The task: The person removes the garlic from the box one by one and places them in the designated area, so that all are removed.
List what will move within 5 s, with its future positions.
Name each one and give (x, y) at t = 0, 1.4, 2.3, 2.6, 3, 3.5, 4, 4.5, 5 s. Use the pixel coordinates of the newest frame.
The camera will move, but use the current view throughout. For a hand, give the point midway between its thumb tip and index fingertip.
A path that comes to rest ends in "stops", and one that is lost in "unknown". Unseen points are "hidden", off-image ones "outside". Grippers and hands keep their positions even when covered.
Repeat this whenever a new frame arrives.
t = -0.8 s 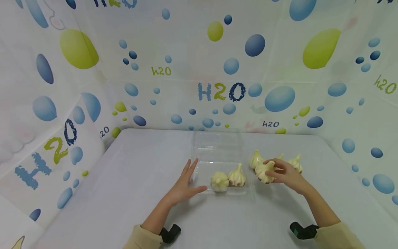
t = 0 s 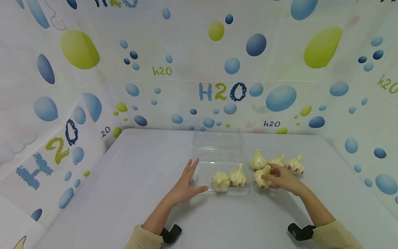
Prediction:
right hand: (260, 170) (259, 170) (253, 174) (257, 175) (260, 175) (266, 159) (255, 160) (246, 163) (237, 167)

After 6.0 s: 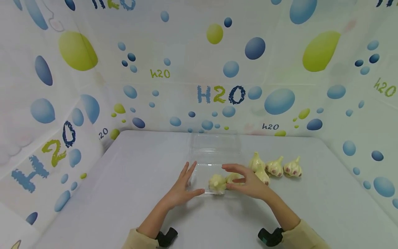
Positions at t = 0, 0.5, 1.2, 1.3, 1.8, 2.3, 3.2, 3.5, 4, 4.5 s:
white garlic bulb: (217, 183) (217, 183) (216, 183) (214, 184) (215, 181) (216, 180) (218, 176) (223, 174) (236, 169) (249, 167)
right hand: (219, 176) (213, 180) (207, 183) (206, 183) (204, 179) (204, 177) (208, 175) (214, 173) (228, 169) (242, 167)

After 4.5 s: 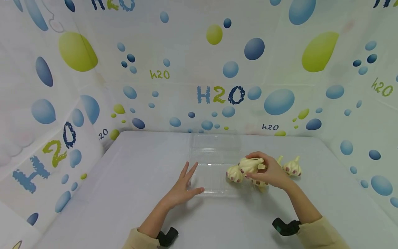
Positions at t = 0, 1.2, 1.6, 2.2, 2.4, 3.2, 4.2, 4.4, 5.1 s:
white garlic bulb: (249, 167) (274, 167) (281, 168) (283, 171) (282, 174) (280, 177) (278, 179) stops
right hand: (242, 166) (267, 166) (276, 167) (277, 170) (277, 172) (274, 177) (275, 177) (275, 177) (278, 173)

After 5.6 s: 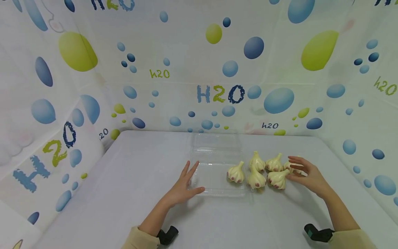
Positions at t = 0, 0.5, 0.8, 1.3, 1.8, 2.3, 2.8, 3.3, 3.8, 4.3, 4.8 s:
white garlic bulb: (236, 174) (236, 174) (236, 174) (236, 174) (236, 174) (236, 174) (236, 174) (236, 174) (230, 174) (228, 174) (226, 173)
right hand: (282, 166) (276, 162) (273, 161) (262, 162) (251, 163) (242, 164) (234, 165) (228, 167) (221, 168) stops

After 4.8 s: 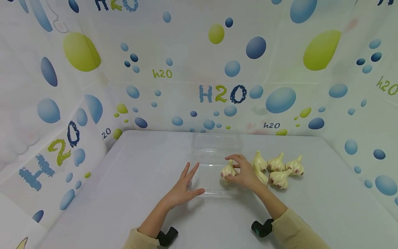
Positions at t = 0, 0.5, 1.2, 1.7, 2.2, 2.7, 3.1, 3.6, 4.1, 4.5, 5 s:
white garlic bulb: (229, 172) (232, 168) (244, 163) (255, 161) (268, 161) (283, 161) (295, 163) (303, 165) (304, 170) (301, 175) (297, 179)
right hand: (220, 167) (226, 163) (239, 158) (251, 157) (265, 157) (283, 158) (294, 159) (303, 161) (304, 165) (300, 171) (295, 174)

